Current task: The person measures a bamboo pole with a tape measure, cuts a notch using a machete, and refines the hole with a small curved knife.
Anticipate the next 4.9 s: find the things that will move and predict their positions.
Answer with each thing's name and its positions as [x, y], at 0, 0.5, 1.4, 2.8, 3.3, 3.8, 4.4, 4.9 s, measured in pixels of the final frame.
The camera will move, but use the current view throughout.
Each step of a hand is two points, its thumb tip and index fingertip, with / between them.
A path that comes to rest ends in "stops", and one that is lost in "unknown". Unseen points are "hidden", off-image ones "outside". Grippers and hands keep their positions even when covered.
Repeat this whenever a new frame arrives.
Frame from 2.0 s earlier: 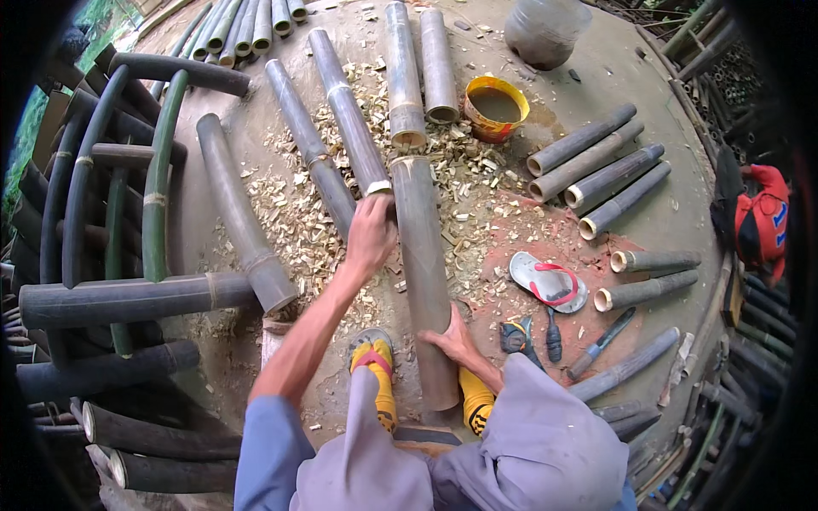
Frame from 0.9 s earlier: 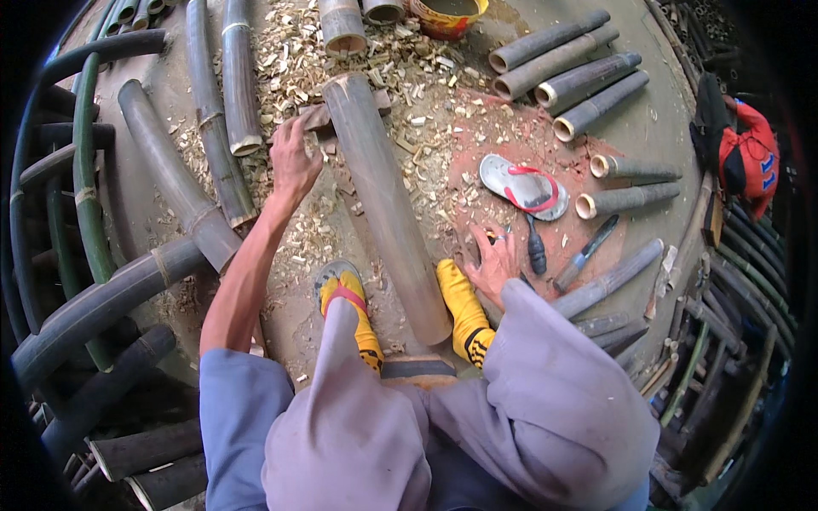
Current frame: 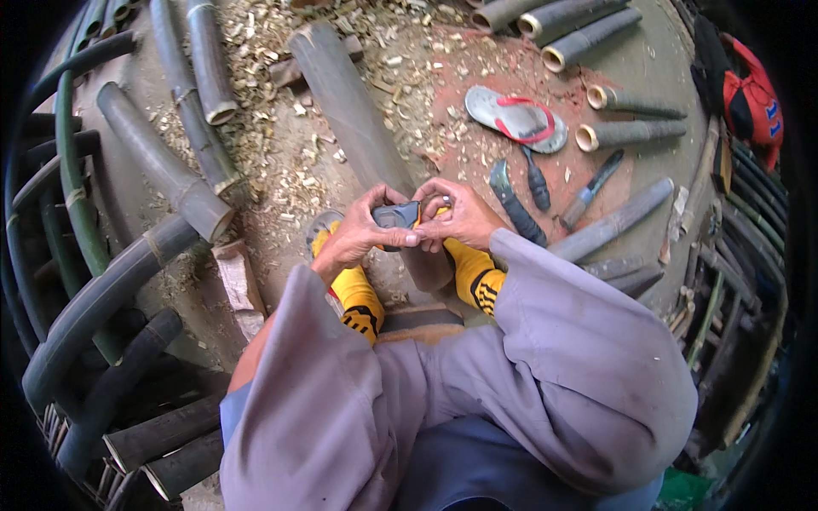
black and orange tape measure: [400, 218] [338, 231] [320, 62] [237, 295] [338, 203] [404, 216] [543, 114] [555, 85]
small wooden support block: [289, 72] [289, 72] [289, 72] [289, 72] [289, 72] [289, 72] [289, 72] [301, 82]
left hand: [415, 233]/[405, 207] [345, 236]/[335, 227] [317, 79]/[314, 69] [231, 271]/[243, 280] [340, 203]/[345, 202] [401, 224]/[405, 197] [248, 100]/[252, 80] [294, 99]/[291, 74]
right hand: [417, 229]/[416, 206] [451, 244]/[454, 235] [421, 233]/[424, 201] [519, 217]/[522, 200] [504, 241]/[509, 219] [404, 222]/[401, 175] [530, 125]/[539, 110] [612, 26]/outside

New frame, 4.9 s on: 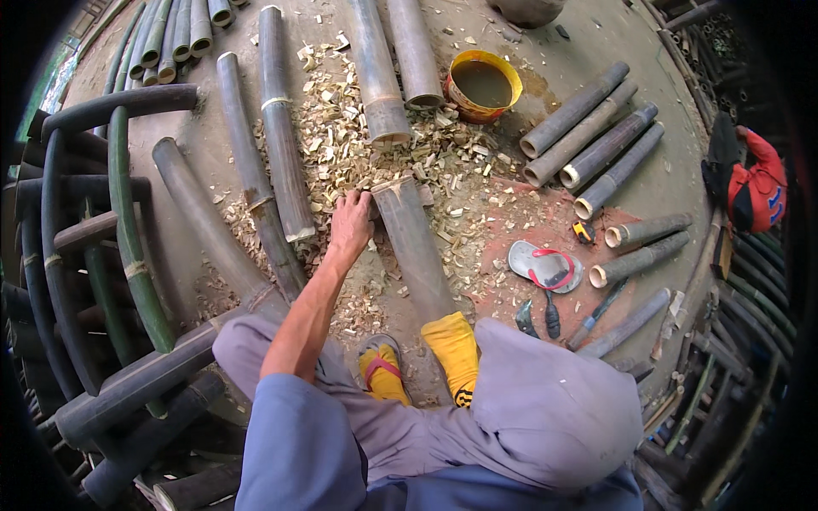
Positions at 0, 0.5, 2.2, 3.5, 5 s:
dark bamboo pole with pale cut end: [280, 125] [280, 125] [280, 125] [439, 171] [347, 316]
slender grey bamboo pole: [252, 181] [252, 181] [254, 176] [268, 102] [268, 102]
machete: [597, 316] [597, 316] [597, 316] [597, 316] [462, 173]
left hand: [366, 221]/[366, 198] [380, 224]/[380, 203] [305, 288]/[271, 271] [391, 167]/[417, 121] [352, 483]/[226, 246]
right hand: [641, 202]/[660, 175] [651, 254]/[672, 228] [452, 167]/[451, 153] [583, 276]/[585, 233] [447, 262]/[457, 238]

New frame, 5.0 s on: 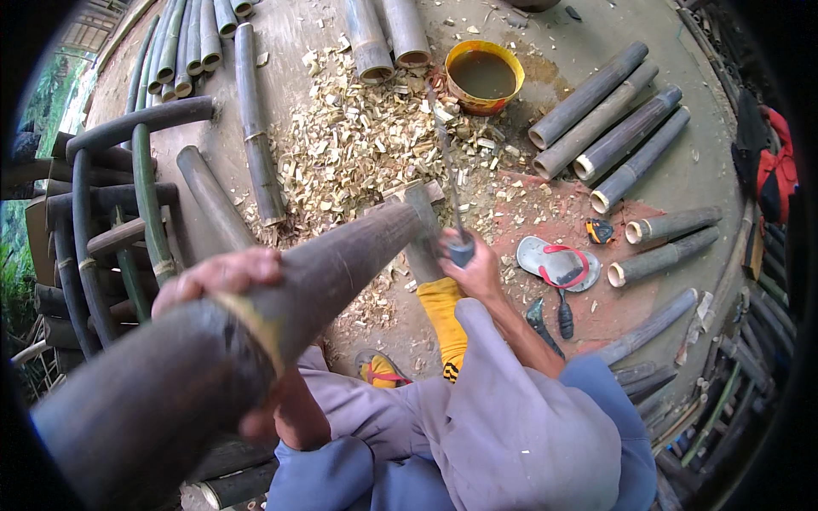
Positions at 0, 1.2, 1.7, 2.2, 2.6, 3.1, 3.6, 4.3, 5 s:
dark bamboo pole with pale cut end: [256, 326] [298, 284] [315, 275] [319, 278] [317, 277] [286, 277] [297, 146] [263, 150] [263, 150]
grey-green bamboo pole: [224, 217] [224, 217] [224, 217] [224, 217] [224, 217] [224, 217] [224, 217] [237, 246] [222, 165]
machete: [449, 172] [470, 185] [484, 163] [449, 186] [488, 185] [519, 216] [535, 130] [510, 101] [509, 99]
left hand: [266, 452]/[176, 277] [212, 375]/[190, 305] [204, 368]/[194, 314] [208, 371]/[197, 316] [210, 373]/[192, 317] [264, 351]/[180, 229] [355, 214]/[335, 201] [286, 275]/[252, 284] [241, 201]/[212, 201]
right hand: [443, 260]/[454, 236] [536, 201]/[524, 177] [527, 184]/[513, 161] [519, 193]/[504, 170] [558, 176]/[546, 164] [566, 218]/[557, 203] [571, 203]/[574, 163] [557, 129]/[545, 104] [554, 121]/[544, 102]

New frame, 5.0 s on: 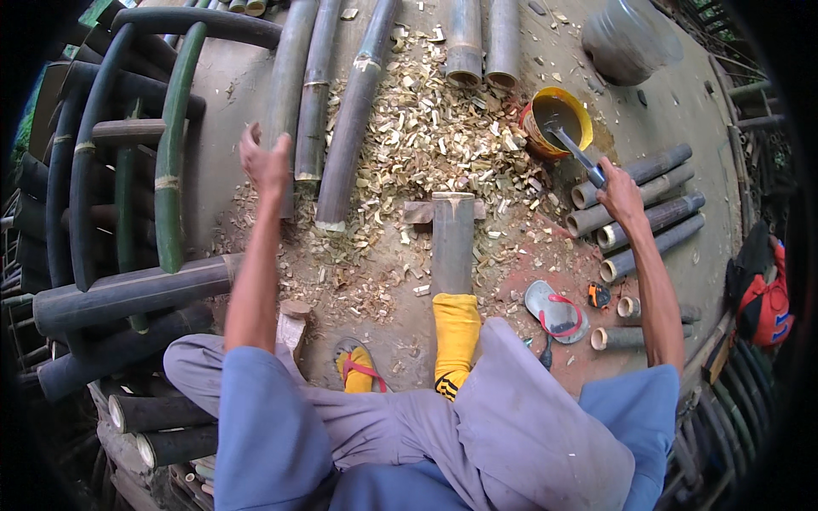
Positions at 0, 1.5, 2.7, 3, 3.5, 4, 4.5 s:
grey-green bamboo pole: [286, 96] [262, 103] stops
machete: [578, 156] [435, 176] [408, 200] stops
wooden block mallet: hidden hidden [512, 251] [502, 239] [501, 236] [484, 204] [484, 203]
left hand: [285, 142]/[252, 129] [463, 253]/[447, 228] [363, 208]/[348, 207] [367, 202]/[350, 200] [366, 203]/[350, 200] [369, 203]/[355, 200] [375, 207]/[353, 203]
right hand: [606, 191]/[605, 171] [502, 317]/[530, 287] [498, 281]/[531, 224] [492, 258]/[526, 198] [496, 259]/[525, 198] [491, 226]/[493, 158] [487, 233]/[479, 166]

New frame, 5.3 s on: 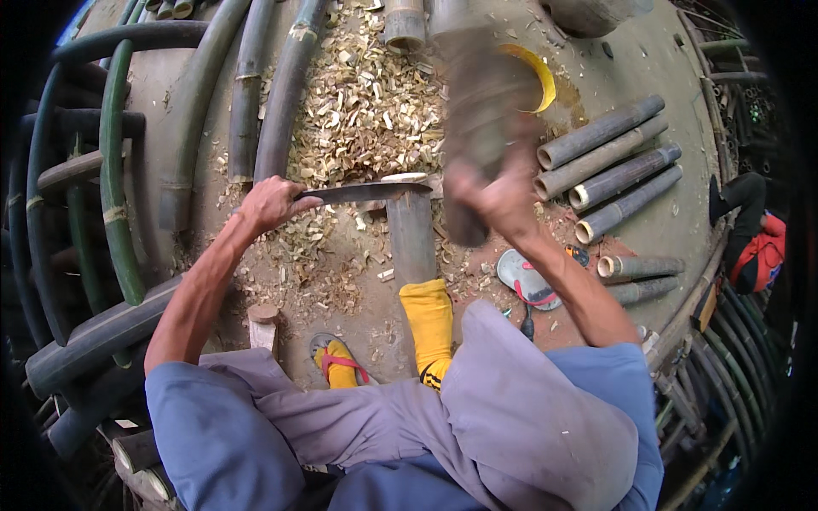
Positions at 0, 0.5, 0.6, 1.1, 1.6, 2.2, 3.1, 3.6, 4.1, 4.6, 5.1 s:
machete: [360, 193] [340, 203] [341, 201] [343, 203] [350, 247] [350, 241] [350, 229] [352, 223] [351, 219] [355, 220] [349, 216]
wooden block mallet: [476, 134] [435, 206] [454, 192] [489, 235] [462, 253] [430, 352] [397, 264] [391, 395] [396, 250] [367, 391] [406, 237]
left hand: [317, 205]/[296, 201] [310, 220]/[295, 207] [292, 229]/[284, 212] [275, 223]/[269, 213] [287, 252]/[283, 243] [283, 246]/[284, 234] [281, 232]/[281, 222] [283, 230]/[283, 219] [286, 222]/[284, 211] [283, 226]/[285, 212] [283, 221]/[286, 204]
right hand: [459, 171]/[511, 103] [449, 241]/[444, 170] [455, 228]/[464, 160] [471, 278]/[502, 235] [458, 295]/[487, 254] [482, 319]/[464, 300] [453, 277]/[434, 244] [431, 313]/[405, 309] [435, 289]/[421, 261] [420, 307]/[407, 296] [459, 255]/[441, 218]

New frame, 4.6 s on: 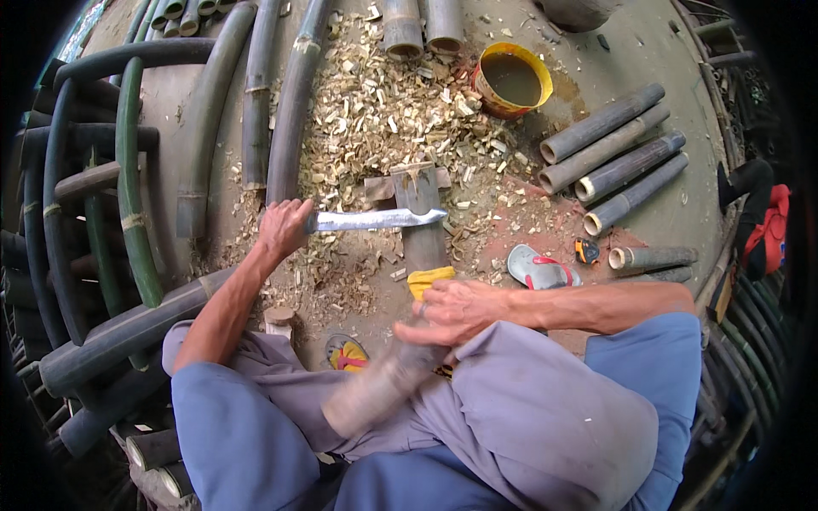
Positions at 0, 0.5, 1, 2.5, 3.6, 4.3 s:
machete: [371, 220] [365, 216] [393, 208] [361, 179] [357, 182] [361, 186]
wooden block mallet: [381, 383] [419, 233] [508, 267] [509, 223] [519, 45] [428, 173]
left hand: [301, 226]/[302, 213] [301, 222]/[303, 205] [333, 261]/[318, 243] [298, 201]/[296, 181] [300, 208]/[299, 186] [302, 212]/[302, 185]
right hand: [434, 300]/[420, 289] [471, 250]/[452, 214] [499, 309]/[530, 262] [504, 280]/[539, 214] [438, 111]/[453, 26] [447, 216]/[438, 149]

